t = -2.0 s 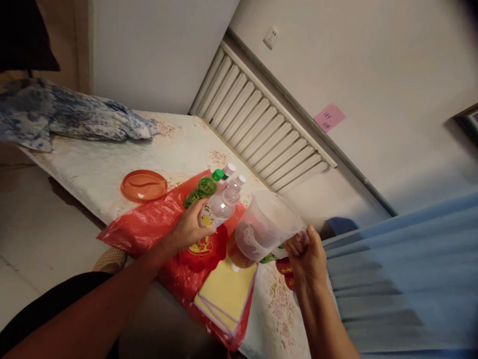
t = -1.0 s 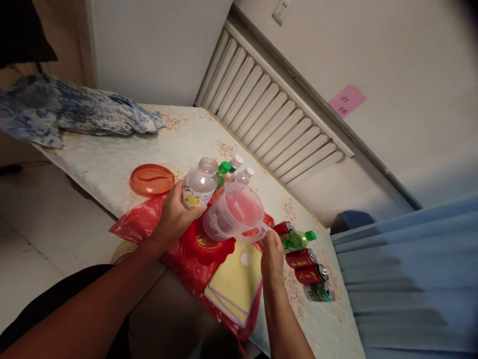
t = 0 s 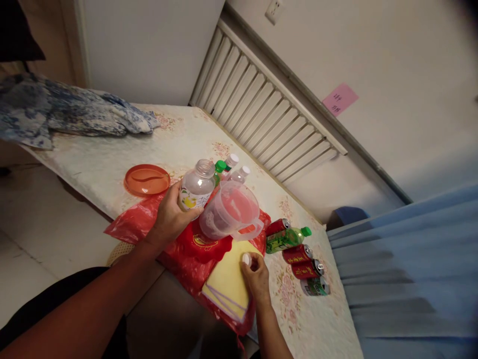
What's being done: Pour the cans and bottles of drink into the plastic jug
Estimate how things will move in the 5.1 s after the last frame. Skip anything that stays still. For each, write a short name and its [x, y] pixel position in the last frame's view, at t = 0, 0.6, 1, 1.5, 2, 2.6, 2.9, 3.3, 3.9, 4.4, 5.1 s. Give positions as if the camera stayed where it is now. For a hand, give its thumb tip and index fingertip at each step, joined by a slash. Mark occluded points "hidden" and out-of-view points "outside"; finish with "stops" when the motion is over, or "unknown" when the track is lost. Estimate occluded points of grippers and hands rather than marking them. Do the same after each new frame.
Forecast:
clear bottle with lemon label: [196, 186] [239, 263] [261, 273] [270, 273] [269, 273] [267, 273] [269, 269] [267, 269] [270, 267] [287, 274] [295, 256]
white bottle cap: [246, 259] [271, 264] [296, 268] [302, 271] [298, 269] [292, 269] [296, 262] [292, 262] [291, 260] [317, 272] [314, 251]
left hand: [202, 207]/[190, 181] [222, 285]/[229, 244] [241, 292]/[252, 260] [251, 289]/[263, 263] [252, 287]/[263, 261] [251, 286]/[262, 262] [252, 283]/[260, 259] [252, 284]/[262, 260] [259, 285]/[263, 258] [255, 290]/[264, 257] [250, 284]/[259, 263]
right hand: [244, 261]/[247, 256] [252, 264]/[255, 257] [292, 275]/[291, 258] [295, 281]/[294, 265] [294, 276]/[288, 261] [286, 265]/[292, 275] [293, 273]/[290, 249] [287, 266]/[286, 262] [257, 282]/[262, 266] [276, 280]/[281, 275] [291, 257]/[295, 256]

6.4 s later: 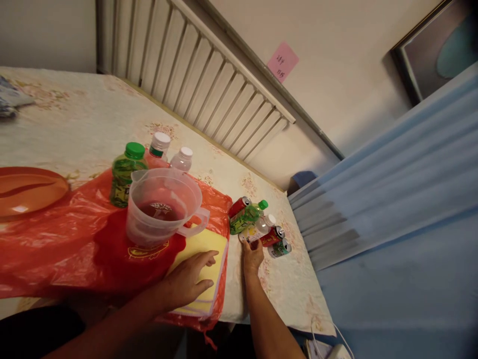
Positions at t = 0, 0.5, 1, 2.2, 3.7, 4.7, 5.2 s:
clear bottle with blue and pink label: [181, 164] [181, 164] [181, 164] [181, 164] [225, 252] [206, 296] [205, 297]
white bottle cap: [186, 153] [186, 153] [186, 153] [186, 153] [252, 238] [207, 258] [199, 261]
left hand: [206, 281]/[217, 255] [205, 281]/[216, 256] [206, 281]/[217, 256] [192, 290]/[202, 278] [205, 277]/[205, 241] [188, 336]/[211, 273] [185, 339]/[206, 284]
right hand: [246, 238]/[252, 238] [246, 237]/[252, 236] [246, 237]/[252, 236] [228, 209]/[230, 203] [247, 242]/[240, 233] [209, 254]/[208, 248] [209, 247]/[212, 238]

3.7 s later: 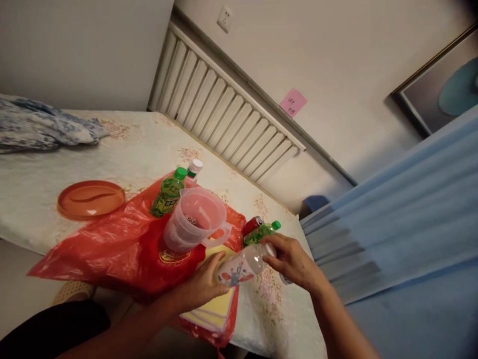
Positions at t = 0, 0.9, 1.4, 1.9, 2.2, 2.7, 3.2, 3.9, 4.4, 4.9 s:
translucent plastic jug: [195, 220] [195, 220] [195, 220] [194, 221] [199, 217] [252, 213] [257, 234] [253, 241] stops
clear bottle with blue and pink label: [240, 267] [225, 305] [225, 305] [224, 302] [223, 301] [217, 250] [202, 227] [201, 230] stops
white bottle cap: [269, 251] [226, 269] [218, 271] stops
left hand: [224, 287]/[224, 253] [210, 337]/[230, 283] [209, 338]/[225, 292] unknown
right hand: [264, 255]/[258, 246] [228, 264]/[226, 260] [227, 260]/[229, 252] [227, 227]/[219, 243] [238, 214]/[234, 232] [288, 209]/[290, 227] [297, 215]/[300, 237] [279, 210]/[289, 229] [274, 207]/[285, 224] [272, 206]/[285, 222]

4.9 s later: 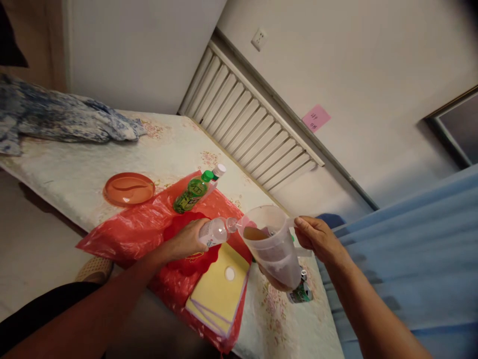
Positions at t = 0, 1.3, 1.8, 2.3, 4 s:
translucent plastic jug: [273, 246] hidden hidden hidden [259, 235]

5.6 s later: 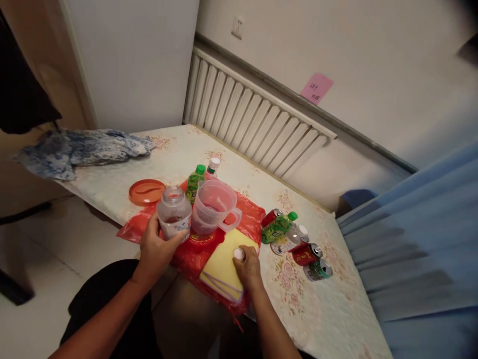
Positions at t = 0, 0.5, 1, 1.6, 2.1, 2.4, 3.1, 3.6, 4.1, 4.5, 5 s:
clear bottle with blue and pink label: hidden [234, 267] [253, 281] [253, 286] [252, 287] [249, 279] [255, 272] [260, 279] [270, 285] [302, 277] [304, 260]
white bottle cap: [238, 254] [266, 259] [295, 280] [293, 289] [287, 287] [266, 260] [263, 242] [271, 252] [284, 260] [319, 263] [317, 250]
right hand: [237, 258]/[237, 249] [262, 265]/[261, 249] [289, 287]/[284, 267] [287, 292]/[281, 277] [282, 291]/[276, 276] [277, 290]/[279, 257] [250, 306]/[257, 271] [254, 311]/[258, 284] [261, 308]/[268, 293] [293, 286]/[301, 286] [296, 267]/[303, 263]

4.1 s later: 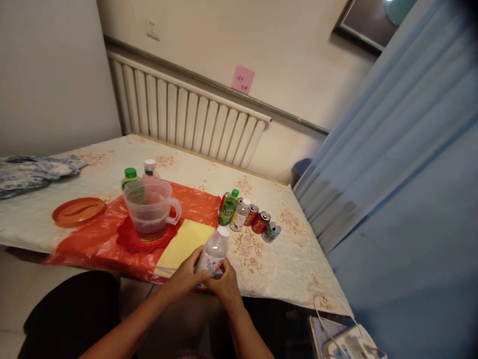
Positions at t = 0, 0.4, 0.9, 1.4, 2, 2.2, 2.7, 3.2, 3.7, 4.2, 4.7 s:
clear bottle with blue and pink label: [212, 256] [247, 242] [253, 230] [252, 226] stops
white bottle cap: [223, 232] [258, 226] [261, 218] [258, 215] [260, 214] stops
left hand: [211, 271]/[211, 246] [192, 247]/[193, 243] stops
right hand: [204, 276]/[212, 264] [239, 252]/[247, 250] [247, 237]/[254, 232] [246, 233]/[253, 231] stops

